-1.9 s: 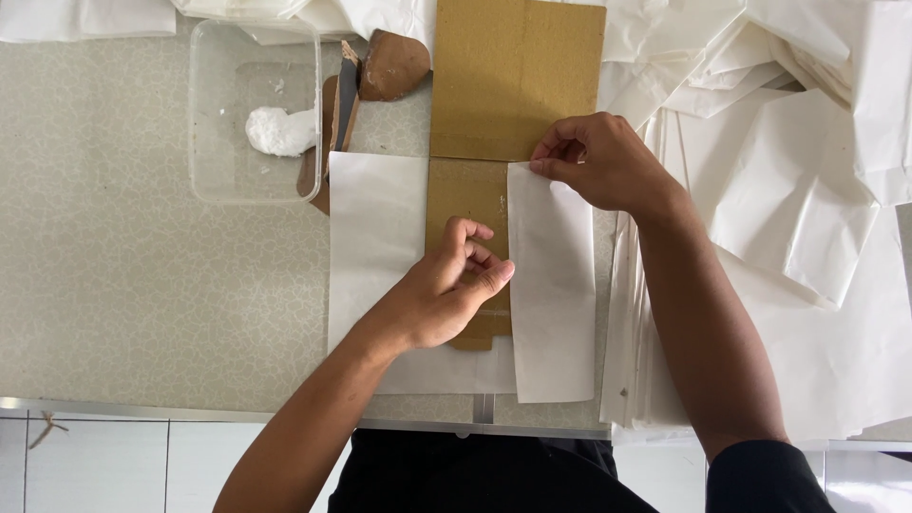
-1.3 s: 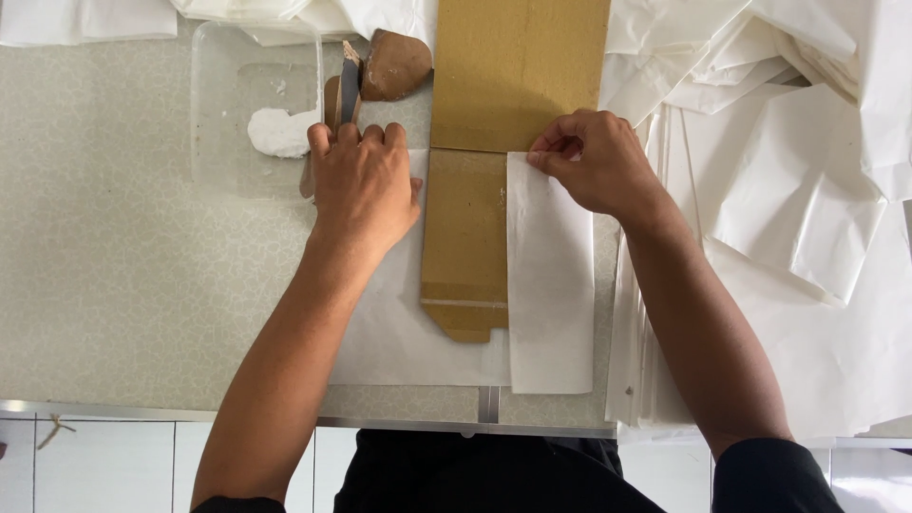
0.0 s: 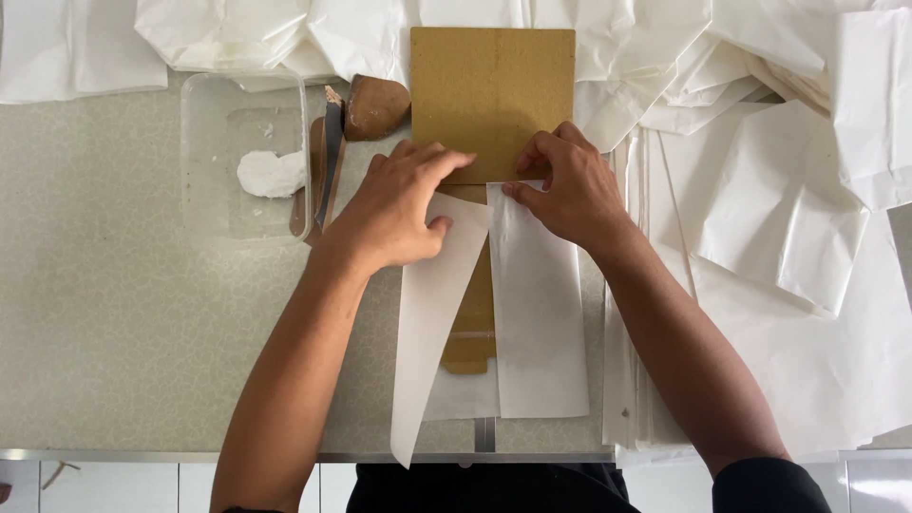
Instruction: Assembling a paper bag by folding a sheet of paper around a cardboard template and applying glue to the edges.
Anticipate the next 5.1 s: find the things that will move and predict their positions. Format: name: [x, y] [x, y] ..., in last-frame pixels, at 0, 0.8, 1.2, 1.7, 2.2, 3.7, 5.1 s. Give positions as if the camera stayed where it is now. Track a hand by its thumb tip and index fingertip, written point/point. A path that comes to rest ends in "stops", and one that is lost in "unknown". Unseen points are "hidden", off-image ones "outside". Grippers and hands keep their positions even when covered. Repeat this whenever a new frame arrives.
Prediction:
left hand: [442, 223]/[468, 166] [475, 195]/[473, 193] [471, 194]/[472, 192] [468, 202]/[471, 197] [470, 199]/[477, 198] [510, 262]/[499, 220] [475, 205]/[478, 181]
right hand: [513, 191]/[520, 175] [512, 188]/[520, 184] [513, 189]/[520, 185] [516, 188]/[528, 181] [516, 185]/[529, 179] [515, 186]/[527, 179] [383, 116]/[379, 105]

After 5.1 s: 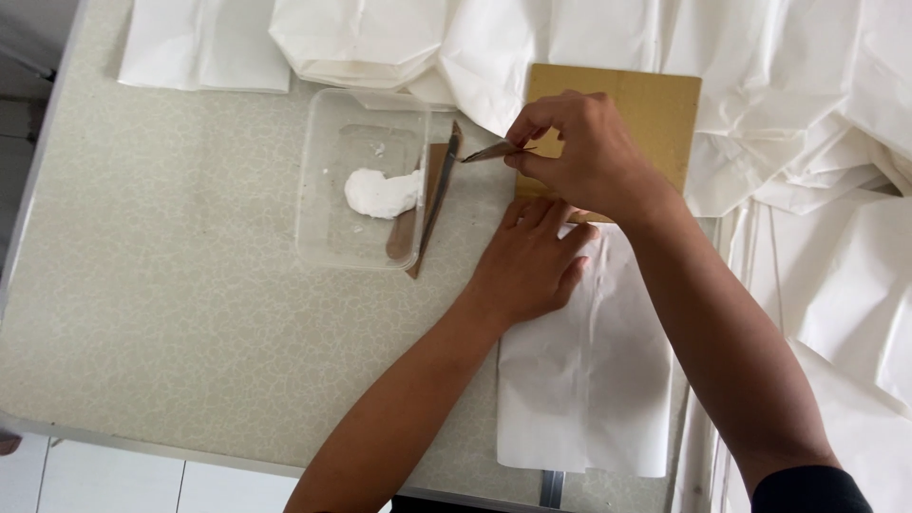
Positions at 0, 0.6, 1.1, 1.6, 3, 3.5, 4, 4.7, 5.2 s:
rounded brown cardboard scraper: [496, 151] [614, 282] [607, 277] [607, 255] [595, 500] [599, 415] outside outside [526, 456]
left hand: [580, 259]/[586, 235] [567, 259]/[593, 218] [568, 257]/[593, 214] [567, 255]/[591, 211] [564, 251]/[592, 214] [576, 226]/[586, 219] [575, 224]/[587, 216] [570, 222]/[587, 215] [562, 226]/[589, 217]
right hand: [510, 159]/[509, 149] [623, 279]/[635, 285] [623, 277]/[635, 288] [627, 256]/[638, 267] [602, 488]/[620, 495] [606, 398]/[618, 418] outside [530, 495]/[550, 501] [526, 441]/[540, 446]

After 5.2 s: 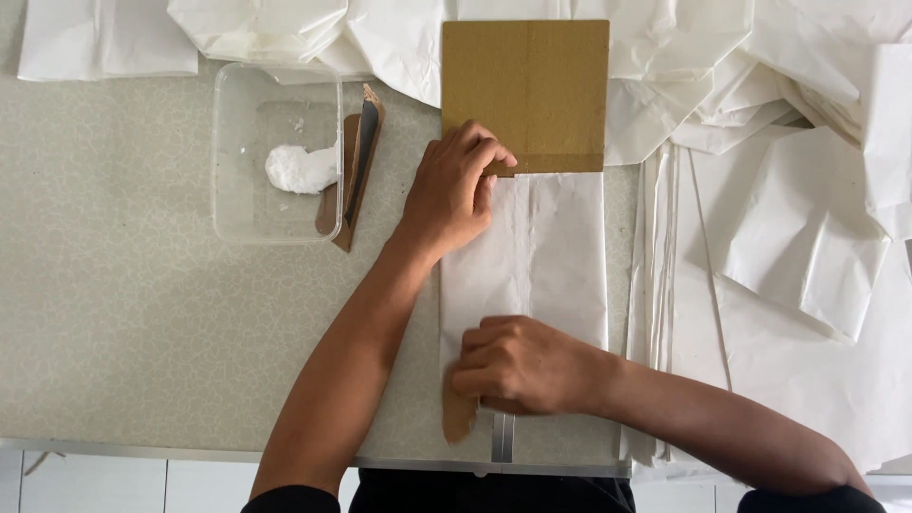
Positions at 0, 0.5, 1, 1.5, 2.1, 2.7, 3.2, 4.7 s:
rounded brown cardboard scraper: [459, 405] [517, 219] [513, 206] [531, 309] [520, 217] [536, 420] [492, 324] [279, 88]
left hand: [482, 181]/[504, 168] [484, 180]/[505, 162] [487, 180]/[504, 161] [485, 180]/[504, 162] [485, 178]/[505, 163] [479, 182]/[505, 162] [472, 183]/[503, 165] [483, 185]/[480, 189]
right hand: [460, 391]/[471, 393] [542, 216]/[549, 233] [534, 203]/[544, 216] [549, 301]/[545, 308] [540, 213]/[545, 222] [550, 394]/[560, 412] [514, 327]/[502, 325] [345, 52]/[316, 33]

